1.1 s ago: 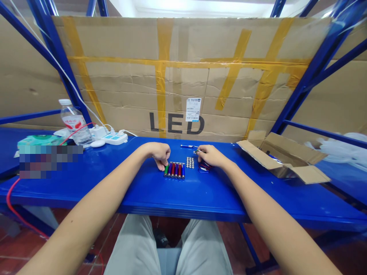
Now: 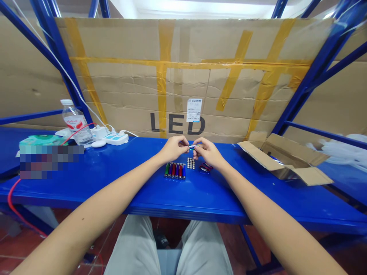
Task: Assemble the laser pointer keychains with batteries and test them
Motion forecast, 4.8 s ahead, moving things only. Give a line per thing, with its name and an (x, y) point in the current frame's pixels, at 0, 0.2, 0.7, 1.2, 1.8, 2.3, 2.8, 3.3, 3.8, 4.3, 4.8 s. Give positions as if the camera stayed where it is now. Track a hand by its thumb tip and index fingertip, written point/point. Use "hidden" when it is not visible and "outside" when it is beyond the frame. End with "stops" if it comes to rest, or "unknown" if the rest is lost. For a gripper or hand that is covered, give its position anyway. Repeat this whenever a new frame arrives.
green carabiner clip: (196, 149) (196, 149) (196, 149) (216, 158) (221, 162) (217, 163) stops
silver end cap: (190, 147) (190, 147) (190, 146) (169, 148) (167, 151) (167, 154) (168, 158) (169, 156) (167, 159) stops
left hand: (189, 149)/(188, 147) (189, 148)/(189, 147) (188, 145)/(190, 145) (169, 150)/(171, 150) (166, 155)/(168, 155) (164, 157)/(169, 157) (166, 158)/(169, 158) (166, 158)/(170, 158) (166, 162)/(166, 159) (168, 159)/(166, 159) (168, 163)/(166, 162)
right hand: (193, 146)/(194, 144) (193, 146)/(194, 146) (194, 148)/(193, 147) (217, 156)/(218, 157) (222, 161)/(219, 161) (219, 163)/(219, 163) (218, 161)/(218, 162) stops

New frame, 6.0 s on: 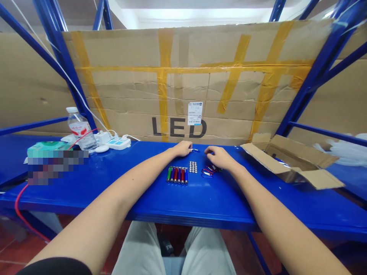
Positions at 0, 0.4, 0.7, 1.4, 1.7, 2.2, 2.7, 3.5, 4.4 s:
blue laser pointer body: (189, 149) (189, 146) (192, 149) (191, 151) (188, 150) (188, 152) (184, 150) (187, 152) (170, 152)
blue carabiner clip: (197, 150) (197, 150) (200, 152) (201, 153) (206, 150) (206, 152) (200, 153) (203, 152) (209, 149)
silver end cap: (193, 150) (192, 147) (197, 149) (196, 151) (201, 149) (201, 151) (195, 152) (200, 150) (205, 148)
left hand: (192, 149)/(191, 149) (189, 145)/(190, 146) (196, 151)/(195, 152) (193, 152)/(193, 153) (189, 154)/(189, 155) (187, 156)/(191, 156) (187, 153)/(187, 154) (193, 159)/(193, 159) (172, 155)/(172, 155)
right hand: (209, 155)/(204, 154) (196, 151)/(194, 150) (195, 152)/(198, 154) (199, 151)/(201, 155) (204, 149)/(203, 152) (203, 150)/(203, 153) (197, 150)/(199, 155) (200, 151)/(202, 156) (207, 147)/(208, 153)

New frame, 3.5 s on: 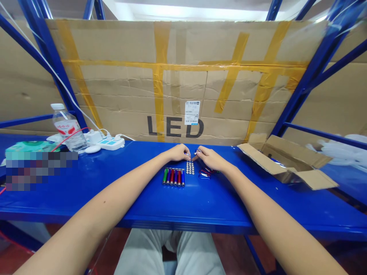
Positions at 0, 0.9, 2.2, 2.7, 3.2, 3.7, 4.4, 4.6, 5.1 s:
blue laser pointer body: (184, 153) (165, 153) (159, 177) stops
blue carabiner clip: (200, 153) (206, 150) (206, 153) (204, 151) (194, 154) (196, 152) (196, 156) (195, 158) (218, 155)
silver end cap: (197, 150) (202, 149) (203, 153) (201, 152) (190, 153) (190, 151) (192, 155) (191, 154) (166, 147)
left hand: (190, 160)/(190, 160) (168, 156)/(168, 155) (163, 173)/(162, 170) (166, 158)/(164, 159) (192, 157)/(192, 155) (191, 153)/(186, 154) (193, 156)/(191, 157) (192, 154)/(189, 154) (167, 148)/(168, 150)
right hand: (197, 152)/(199, 156) (205, 148)/(206, 153) (204, 152)/(207, 158) (201, 151)/(204, 157) (190, 155)/(194, 161) (193, 151)/(195, 150) (192, 156)/(195, 158) (192, 157)/(193, 158) (217, 152)/(212, 151)

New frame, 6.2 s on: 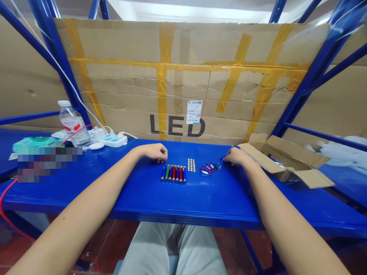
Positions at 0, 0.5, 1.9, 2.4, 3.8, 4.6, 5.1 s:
blue carabiner clip: (222, 160) (226, 163) (224, 167) stops
left hand: (163, 159)/(164, 161) (163, 163)/(163, 166) (164, 169)/(159, 162) (167, 157)/(160, 157) (164, 152)/(162, 153) stops
right hand: (223, 161)/(226, 162) (227, 164)/(226, 164) (225, 168)/(227, 168) (224, 168)/(226, 168) (223, 157)/(222, 158) stops

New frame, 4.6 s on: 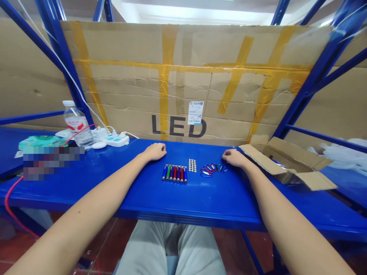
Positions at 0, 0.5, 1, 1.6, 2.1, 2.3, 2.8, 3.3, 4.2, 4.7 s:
blue laser pointer body: (186, 176) (186, 176) (186, 176) (188, 182) (194, 183) (198, 173) (207, 152) (207, 152) stops
left hand: (165, 152)/(164, 153) (165, 152)/(163, 153) (185, 159)/(186, 161) (184, 162)/(184, 164) (182, 156)/(182, 158) (182, 153)/(182, 155) (187, 158)/(196, 160) (184, 158)/(194, 161) (174, 156)/(175, 158) (177, 153)/(177, 154)
right hand: (224, 158)/(222, 159) (224, 158)/(224, 161) (195, 172)/(188, 174) (193, 178)/(187, 180) (200, 189)/(201, 185) (206, 178)/(206, 175) (209, 153)/(203, 153) (209, 154)/(203, 152) (205, 158)/(203, 156) (199, 157)/(199, 159)

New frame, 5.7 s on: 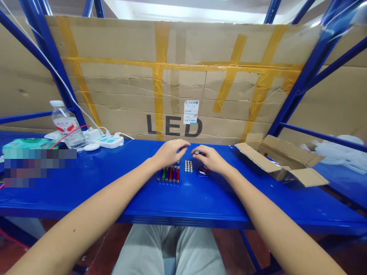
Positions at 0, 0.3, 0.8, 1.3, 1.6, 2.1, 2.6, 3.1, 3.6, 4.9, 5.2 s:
silver end cap: (178, 162) (178, 162) (178, 162) (178, 162) (178, 162) (178, 162) (178, 161) (178, 161) (179, 160) (189, 151) (189, 151)
left hand: (186, 149)/(190, 148) (174, 155)/(177, 154) (174, 158)/(172, 159) (192, 154)/(195, 153) (181, 150)/(185, 149) (176, 158)/(177, 159) (191, 152)/(193, 152) (188, 153)/(191, 151) (177, 160)/(180, 163) (190, 151)/(190, 153) (189, 152)/(190, 154)
right hand: (194, 155)/(191, 156) (196, 155)/(190, 153) (197, 156)/(196, 154) (192, 158)/(192, 159) (194, 156)/(192, 156) (195, 157)/(190, 156) (193, 157)/(190, 158) (193, 156)/(191, 156) (198, 149)/(197, 146) (192, 154)/(194, 155) (191, 155)/(191, 153)

